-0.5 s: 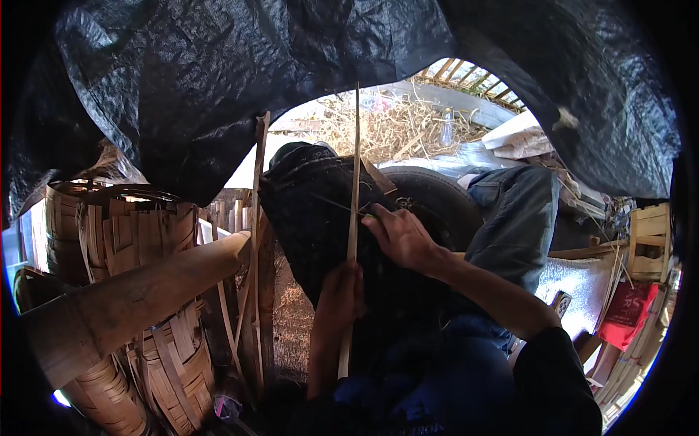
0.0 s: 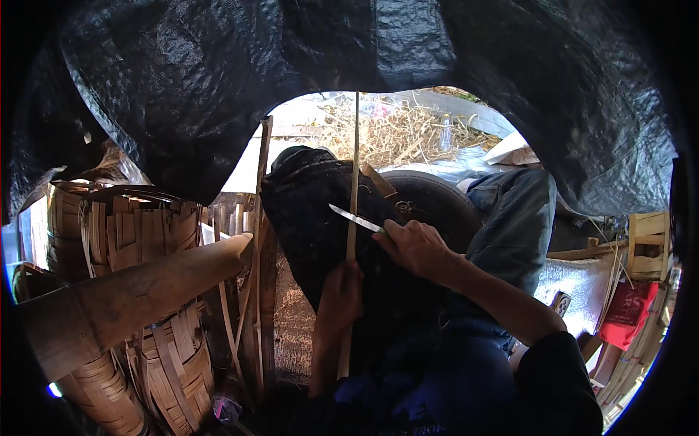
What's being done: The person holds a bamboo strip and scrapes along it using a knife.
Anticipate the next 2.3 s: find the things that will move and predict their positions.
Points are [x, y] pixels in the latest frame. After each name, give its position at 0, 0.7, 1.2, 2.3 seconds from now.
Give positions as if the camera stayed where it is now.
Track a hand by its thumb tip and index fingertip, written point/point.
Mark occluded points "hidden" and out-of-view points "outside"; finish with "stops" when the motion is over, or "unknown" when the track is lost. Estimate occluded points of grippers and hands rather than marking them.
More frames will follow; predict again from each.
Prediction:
small knife: [371, 227] [370, 227] [387, 200] [377, 197]
right hand: [381, 236]/[389, 232] [375, 238]/[389, 234] [401, 212]/[410, 209] [386, 209]/[397, 212]

